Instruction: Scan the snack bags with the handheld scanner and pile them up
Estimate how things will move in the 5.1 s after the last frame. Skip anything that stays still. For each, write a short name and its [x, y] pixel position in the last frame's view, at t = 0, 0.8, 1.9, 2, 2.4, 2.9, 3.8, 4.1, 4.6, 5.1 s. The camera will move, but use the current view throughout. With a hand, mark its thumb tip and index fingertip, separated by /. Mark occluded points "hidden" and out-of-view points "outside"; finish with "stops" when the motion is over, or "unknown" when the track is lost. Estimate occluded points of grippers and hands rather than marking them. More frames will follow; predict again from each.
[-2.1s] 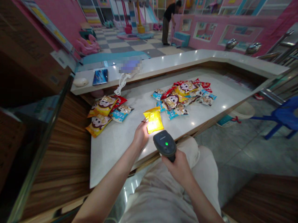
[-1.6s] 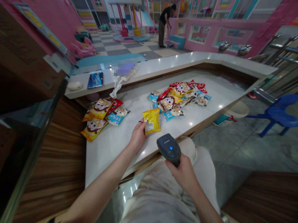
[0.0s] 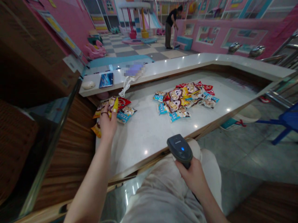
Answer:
dark gray handheld barcode scanner: [180, 149] [175, 144] [180, 146] [183, 146] [184, 146] [182, 147] [179, 147] [178, 146] [176, 145] [181, 148]
yellow snack bag: [111, 105] [154, 122] [155, 121] [158, 114] [163, 94] stops
blue snack bag: [126, 114] [126, 114] [126, 114] [126, 114] [126, 114] [126, 114] [151, 120] [154, 122] [155, 123] [158, 123]
left hand: [116, 111]/[112, 105] [152, 125]/[153, 122] [152, 120]/[154, 119] [153, 114]/[156, 112] [167, 95]/[165, 90] [146, 110]/[141, 102] [145, 120]/[149, 119] [147, 122]/[152, 121] [149, 123]/[152, 122] [152, 122]/[155, 121]
right hand: [176, 160]/[175, 160] [172, 155]/[171, 153] [177, 157]/[176, 157] [179, 157]/[178, 157] [180, 157]/[179, 158] [178, 158]/[177, 157] [176, 158]/[175, 157] [174, 157]/[173, 154] [173, 156]/[171, 155] [179, 159]/[178, 158]

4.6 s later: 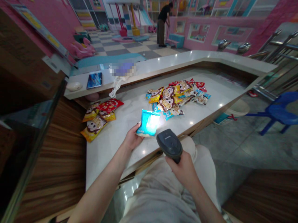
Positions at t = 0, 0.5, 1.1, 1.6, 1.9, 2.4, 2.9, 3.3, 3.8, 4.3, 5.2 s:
dark gray handheld barcode scanner: [169, 144] [175, 146] [192, 149] [183, 148] [179, 149] [180, 149] [172, 147] [164, 146] [162, 146] [173, 147] [178, 147]
blue snack bag: [149, 123] [151, 123] [189, 108] stops
red snack bag: [110, 106] [110, 106] [110, 106] [110, 106] [113, 105] [125, 109] [150, 119] [150, 118] [150, 119] [151, 117] [169, 89]
left hand: [142, 123]/[145, 122] [145, 122]/[148, 121] [193, 110]/[195, 103] [162, 122]/[163, 111] [120, 110]/[113, 100] [125, 113]/[124, 107] [145, 122]/[148, 121] [147, 123]/[148, 119] [145, 122]/[148, 121] [145, 117]/[150, 117] [163, 103]/[162, 92]
right hand: [167, 155]/[165, 154] [173, 158]/[172, 157] [187, 160]/[187, 165] [178, 160]/[178, 164] [174, 160]/[174, 164] [176, 161]/[176, 164] [169, 160]/[168, 160] [163, 158]/[161, 157] [160, 158]/[158, 156] [170, 160]/[168, 158] [174, 159]/[173, 160]

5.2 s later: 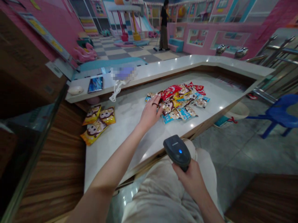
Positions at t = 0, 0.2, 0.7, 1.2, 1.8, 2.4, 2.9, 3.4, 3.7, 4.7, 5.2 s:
dark gray handheld barcode scanner: [177, 151] [175, 152] [170, 154] [171, 152] [166, 148] [169, 149] [174, 150] [174, 150] [172, 151] [169, 151] [169, 151]
yellow snack bag: [94, 131] [94, 131] [96, 132] [144, 127] [146, 128] [145, 127] [153, 99] [145, 107] [140, 112] stops
yellow snack bag: [108, 116] [108, 116] [108, 116] [108, 116] [108, 116] [108, 116] [108, 116] [108, 116] [105, 116] [148, 130] [148, 130]
left hand: [162, 107]/[161, 96] [134, 122]/[129, 111] [107, 132]/[102, 126] [141, 124]/[146, 123] [145, 127]/[149, 125] [144, 126]/[148, 124] [158, 104]/[152, 95] [149, 110]/[143, 100] [120, 115]/[109, 108] [141, 130]/[146, 127] [142, 131]/[146, 127]
right hand: [173, 163]/[172, 164] [171, 164]/[170, 164] [166, 166]/[165, 165] [167, 165]/[166, 164] [163, 159]/[162, 158] [166, 161]/[166, 160] [171, 162]/[170, 161] [170, 162]/[170, 163] [169, 162]/[168, 161] stops

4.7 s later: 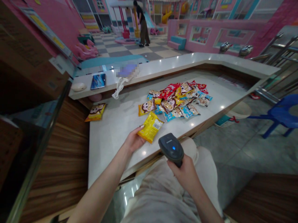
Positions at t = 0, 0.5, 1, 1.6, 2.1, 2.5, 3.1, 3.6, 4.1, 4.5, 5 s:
yellow snack bag: [151, 127] [151, 127] [149, 111] [153, 99] stops
yellow snack bag: [96, 112] [96, 112] [96, 112] [96, 112] [99, 111] [122, 116] [151, 124] [151, 125] [152, 125] [151, 125] [149, 125]
left hand: [144, 127]/[148, 124] [144, 128]/[148, 124] [148, 113]/[148, 106] [153, 107]/[151, 97] [102, 116]/[99, 109] [118, 120]/[118, 114] [145, 126]/[147, 121] [145, 126]/[148, 121] [145, 125]/[147, 121] [145, 125]/[147, 121] [148, 126]/[146, 121]

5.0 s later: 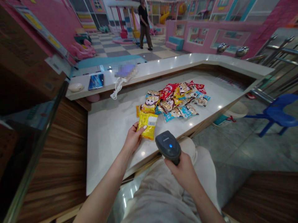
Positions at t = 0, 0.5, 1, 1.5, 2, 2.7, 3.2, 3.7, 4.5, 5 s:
dark gray handheld barcode scanner: [169, 146] [167, 146] [168, 145] [168, 146] [168, 146] [178, 147] [181, 149] [183, 156] [185, 155] [185, 153]
yellow snack bag: [148, 125] [148, 126] [149, 126] [148, 126] [148, 127] [161, 96] [159, 97] stops
left hand: [147, 127]/[145, 122] [147, 129]/[144, 123] [147, 128]/[144, 123] [146, 126]/[144, 123] [147, 127]/[144, 123] [162, 101]/[162, 92] [161, 120]/[161, 114] [161, 137]/[159, 139] [159, 117]/[156, 119] [157, 106]/[158, 95]
right hand: [166, 158]/[165, 156] [165, 157]/[164, 156] [166, 157]/[164, 155] [165, 157]/[164, 156] [165, 158]/[165, 157] [175, 158]/[174, 157] [178, 160]/[177, 161] [181, 166]/[180, 168] [182, 165]/[182, 167] [182, 163]/[181, 163]

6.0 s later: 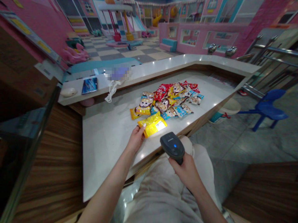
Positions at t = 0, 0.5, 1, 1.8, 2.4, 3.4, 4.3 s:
dark gray handheld barcode scanner: [173, 146] [173, 147] [175, 147] [162, 138] [161, 139] [171, 143] [170, 143]
yellow snack bag: [146, 103] [146, 103] [146, 103] [146, 103] [146, 103] [146, 103] [151, 122]
yellow snack bag: [153, 125] [153, 125] [153, 125] [145, 122] [146, 122] [100, 126] [100, 126]
left hand: [147, 124]/[148, 123] [147, 124]/[147, 124] [146, 124]/[147, 124] [148, 125]/[144, 120] [148, 126]/[144, 120] [129, 123]/[119, 113] [146, 120]/[148, 119]
right hand: [170, 158]/[169, 157] [171, 159]/[170, 159] [172, 159]/[171, 159] [161, 149]/[160, 148] [161, 149]/[160, 149] [168, 154]/[167, 153] [167, 153]/[167, 151]

